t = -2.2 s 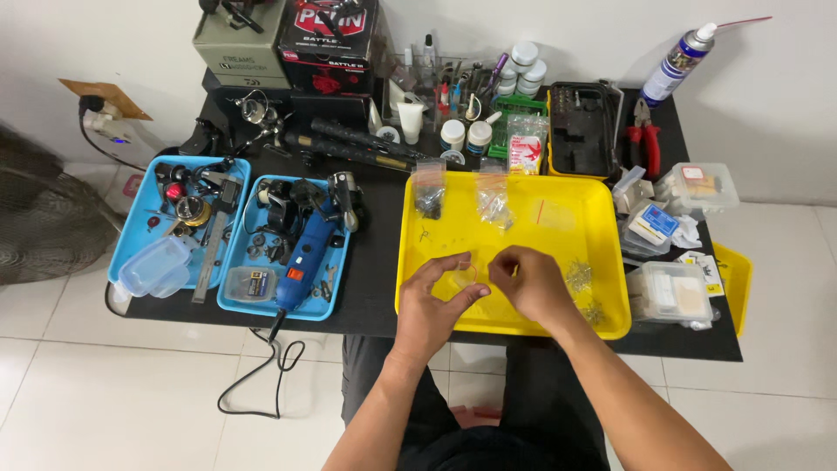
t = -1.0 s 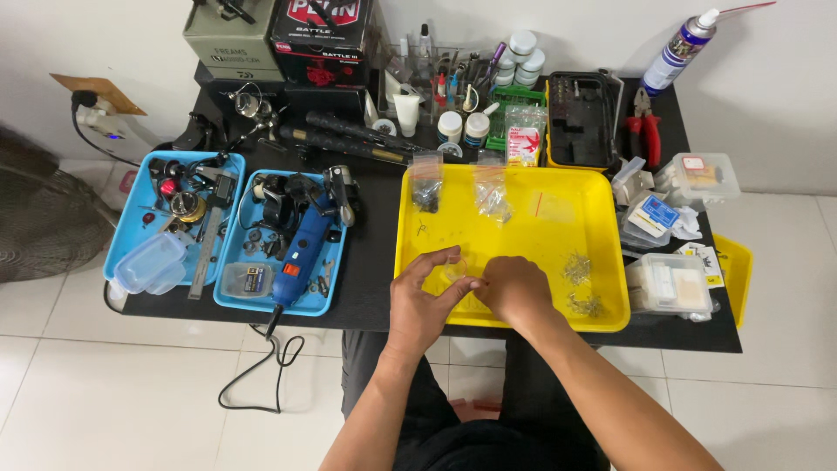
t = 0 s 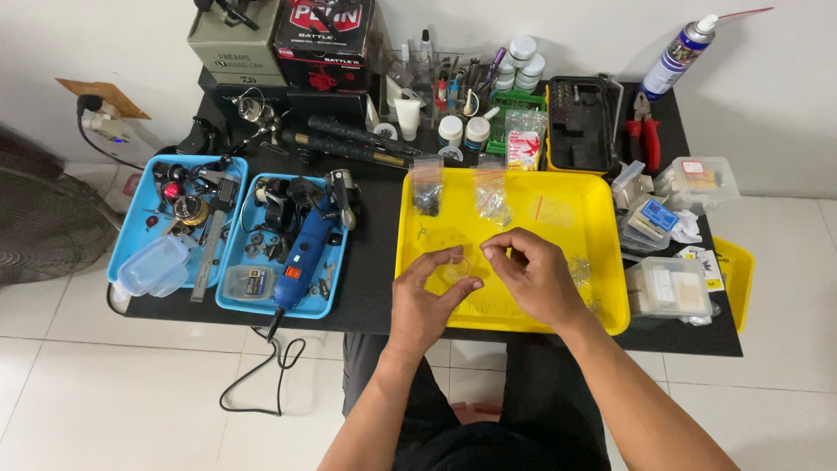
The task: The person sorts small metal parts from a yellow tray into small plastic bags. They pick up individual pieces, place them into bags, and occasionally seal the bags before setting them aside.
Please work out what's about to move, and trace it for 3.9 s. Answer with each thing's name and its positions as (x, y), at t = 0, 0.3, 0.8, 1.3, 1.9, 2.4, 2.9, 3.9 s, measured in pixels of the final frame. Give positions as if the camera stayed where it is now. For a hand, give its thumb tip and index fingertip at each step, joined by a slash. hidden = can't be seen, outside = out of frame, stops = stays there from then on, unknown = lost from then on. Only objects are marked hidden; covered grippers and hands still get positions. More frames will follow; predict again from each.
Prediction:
small clear zip bag with a few metal parts: (456, 270) (448, 268) (450, 269) (459, 272) (441, 265) (446, 271) (455, 271) (438, 266)
left hand: (478, 282)/(462, 251) (467, 280)/(449, 248) (468, 279)/(449, 247) (481, 285)/(465, 253) (458, 276)/(439, 246) (466, 282)/(449, 249) (475, 281)/(460, 250) (457, 278)/(439, 249)
right hand: (490, 251)/(483, 249) (481, 279)/(482, 291) (477, 272)/(477, 274) (471, 257)/(466, 260) (469, 282)/(473, 300) (476, 244)/(473, 250) (467, 255)/(459, 265) (464, 274)/(460, 272)

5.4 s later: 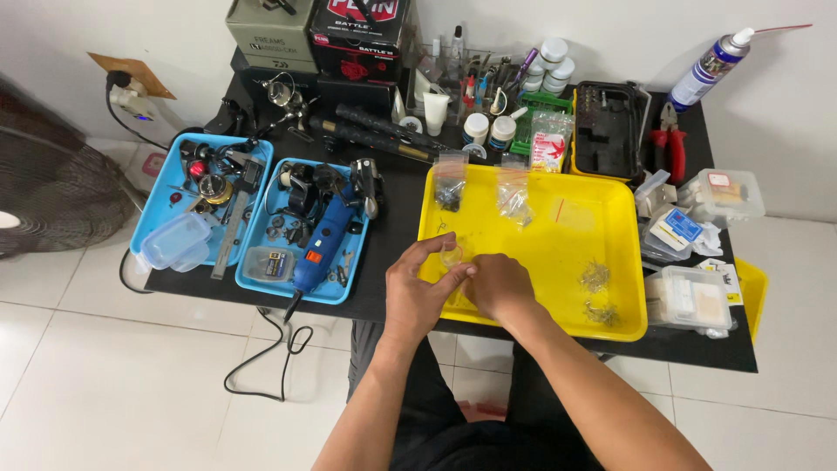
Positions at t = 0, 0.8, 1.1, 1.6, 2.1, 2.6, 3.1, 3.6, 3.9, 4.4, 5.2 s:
small clear zip bag with a few metal parts: (452, 256) (465, 263) (452, 253) (446, 257) (458, 259) (462, 259) (442, 255) (459, 263) (484, 266) (497, 268) (540, 278)
left hand: (469, 266)/(453, 240) (486, 272)/(469, 242) (469, 264)/(451, 235) (462, 267)/(447, 240) (477, 269)/(460, 240) (482, 267)/(465, 235) (459, 264)/(444, 238) (478, 275)/(461, 243) (505, 280)/(490, 247) (517, 281)/(504, 243) (537, 276)/(535, 265)
right hand: (466, 277)/(469, 283) (480, 248)/(472, 252) (480, 259)/(479, 259) (460, 268)/(460, 283) (476, 234)/(473, 241) (479, 235)/(473, 240) (456, 266)/(459, 283) (485, 232)/(481, 234) (495, 250)/(488, 249) (516, 265)/(508, 257) (553, 278)/(554, 270)

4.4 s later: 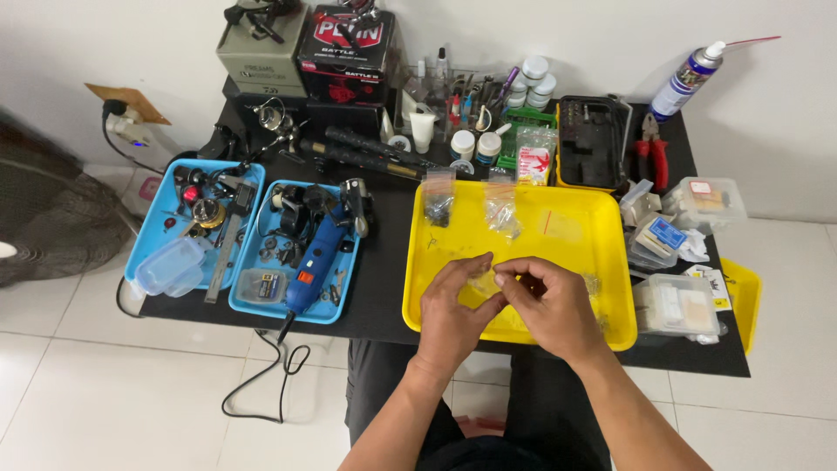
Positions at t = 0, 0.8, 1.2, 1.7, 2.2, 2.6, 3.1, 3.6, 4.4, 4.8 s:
small clear zip bag with a few metal parts: (485, 283) (539, 289) (549, 302) (546, 300) (522, 270) (519, 269) (550, 281) (539, 279) (572, 215) (572, 214)
empty clear zip bag with red strip: (564, 226) (564, 226) (564, 226) (564, 226) (564, 226) (562, 222) (528, 265) (507, 254) (467, 252) (469, 255)
left hand: (505, 295)/(491, 258) (522, 289)/(520, 279) (529, 299)/(533, 296) (521, 301)/(521, 296) (493, 273)/(497, 271) (488, 269)/(492, 261) (520, 271)/(522, 271) (520, 280)/(516, 266) (477, 280)/(473, 266) (478, 283)/(475, 268)
right hand: (502, 279)/(495, 272) (538, 291)/(539, 283) (540, 299)/(542, 300) (545, 297)/(544, 299) (556, 248)/(546, 237) (569, 223)/(566, 228) (528, 268)/(520, 275) (537, 273)/(533, 268) (578, 207)/(583, 201) (516, 236)/(528, 218)

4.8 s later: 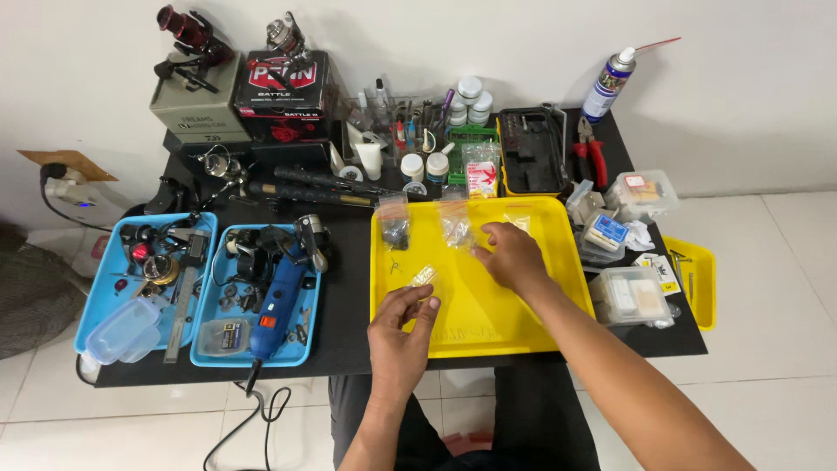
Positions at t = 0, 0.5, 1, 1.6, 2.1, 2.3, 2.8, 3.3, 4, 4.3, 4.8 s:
empty clear zip bag with red strip: (424, 277) (416, 289) (417, 289) (466, 317) (466, 291) (468, 296) (471, 307) (460, 301) (475, 329) stops
left hand: (435, 304)/(431, 289) (429, 314)/(425, 299) (425, 315)/(424, 300) (456, 327)/(457, 288) (465, 290)/(464, 291) (465, 299)/(466, 299) (469, 317)/(466, 313) (469, 319)/(458, 302) (473, 334)/(472, 333) (469, 335)/(465, 335) (488, 352)/(490, 300)
right hand: (472, 249)/(482, 230) (447, 234)/(471, 236) (452, 245)/(477, 254) (480, 315)/(477, 312) (465, 302)/(466, 299) (465, 307)/(468, 307) (464, 325)/(467, 325) (462, 337)/(467, 310) (479, 338)/(480, 328) (479, 335)/(485, 333) (488, 327)/(485, 330)

